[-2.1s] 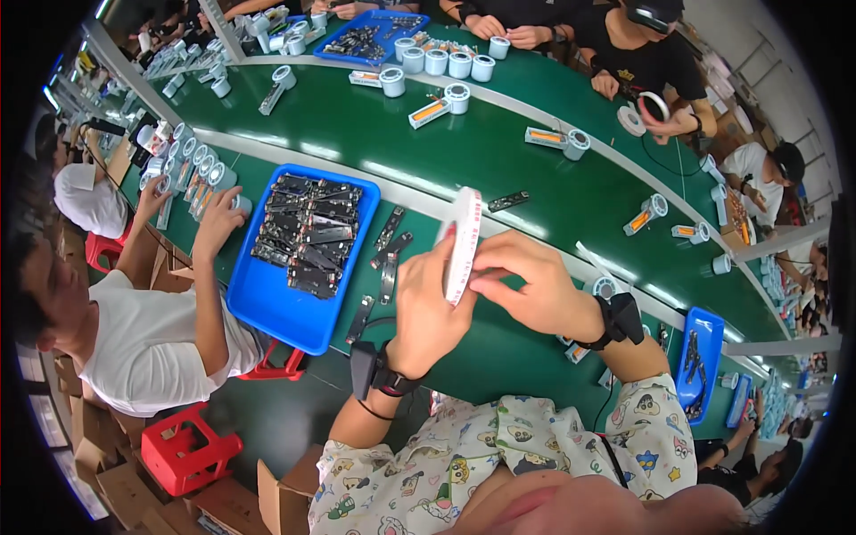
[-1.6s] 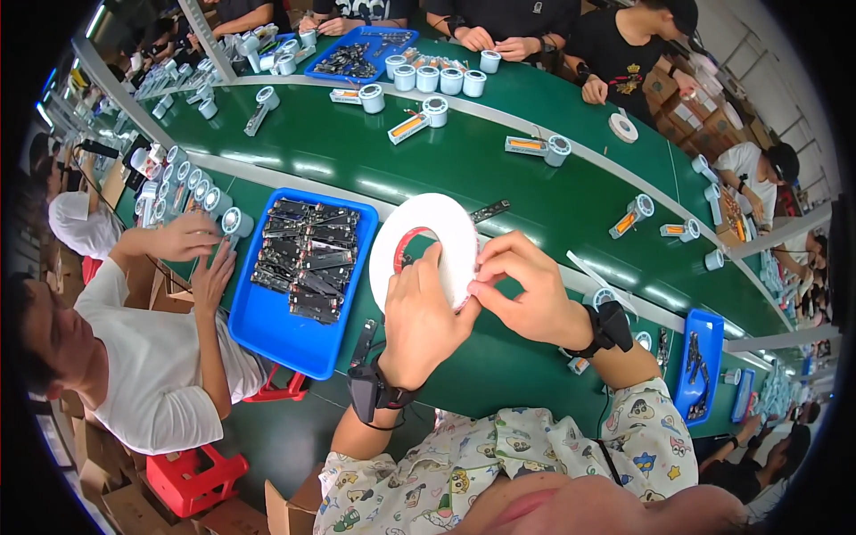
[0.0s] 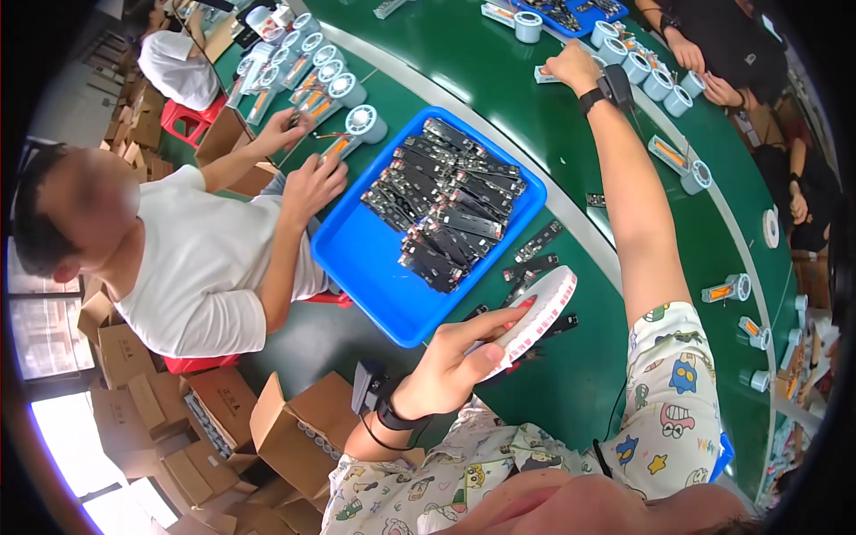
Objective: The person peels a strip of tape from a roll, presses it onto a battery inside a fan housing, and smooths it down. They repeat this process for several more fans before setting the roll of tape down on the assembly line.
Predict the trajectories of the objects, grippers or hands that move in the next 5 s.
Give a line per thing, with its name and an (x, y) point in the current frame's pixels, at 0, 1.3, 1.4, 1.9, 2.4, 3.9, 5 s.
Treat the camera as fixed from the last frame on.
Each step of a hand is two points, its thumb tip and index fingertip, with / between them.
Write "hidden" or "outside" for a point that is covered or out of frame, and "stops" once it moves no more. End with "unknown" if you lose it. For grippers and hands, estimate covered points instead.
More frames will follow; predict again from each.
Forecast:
white tape roll: (530, 321) (542, 339) (546, 342) (570, 332) (569, 277) (611, 312) (573, 300)
left hand: (501, 346)/(520, 310) (568, 380)/(536, 307) (569, 388)/(539, 314) (553, 373)/(554, 313) (571, 326)/(560, 264) (600, 351)/(607, 291) (563, 345)/(571, 279)
right hand: (549, 63)/(564, 49) (585, 376)/(593, 364) (585, 382)/(593, 378) (580, 401)/(596, 408) (606, 79)/(619, 76) (617, 368)/(625, 371) (607, 145)/(614, 131)

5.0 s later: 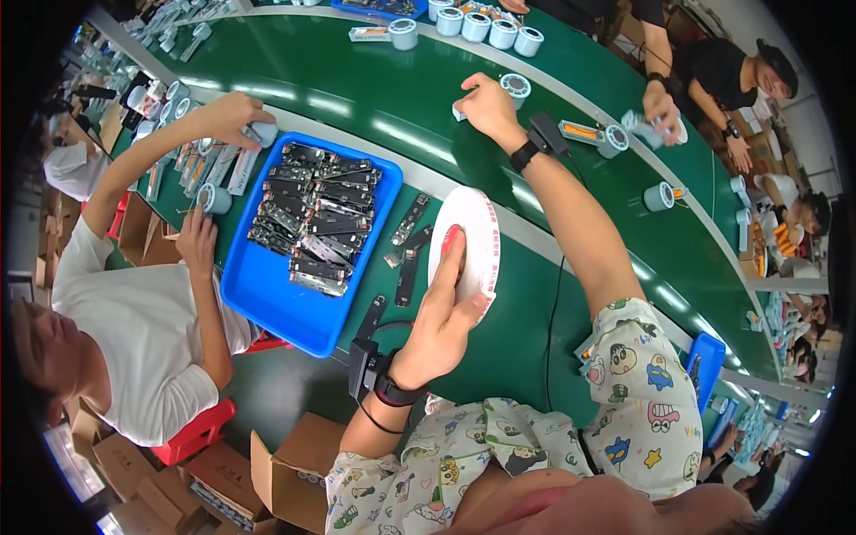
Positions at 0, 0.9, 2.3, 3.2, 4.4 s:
white tape roll: (464, 254) (413, 293) (516, 306) (521, 318) (543, 299)
light blue fan housing with orange battery: (662, 197) (662, 197) (655, 189) (648, 171) (623, 135)
left hand: (472, 302)/(456, 235) (440, 325)/(403, 264) (516, 323)/(515, 279) (522, 342)/(520, 290) (554, 324)/(539, 267)
right hand: (462, 104)/(466, 89) (464, 134)/(463, 117) (658, 199)/(661, 188) (643, 178)/(643, 162) (616, 275)/(611, 245)

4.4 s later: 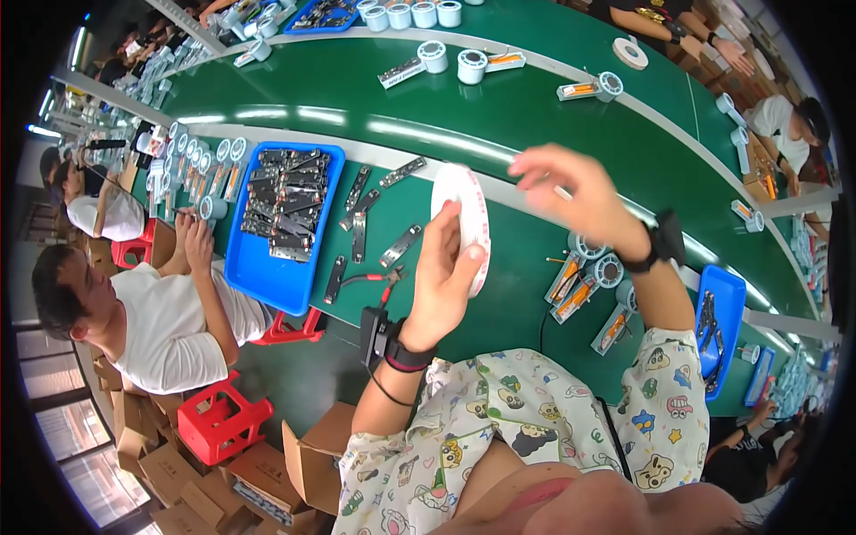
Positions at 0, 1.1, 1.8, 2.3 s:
white tape roll: (460, 227) (436, 193) (380, 113) (380, 111)
left hand: (474, 249)/(454, 199) (434, 221)/(435, 178) (362, 107)/(360, 89) (365, 108)/(364, 92)
right hand: (535, 190)/(522, 160) (444, 225)/(433, 183) (464, 37)/(477, 28) (461, 43)/(471, 37)

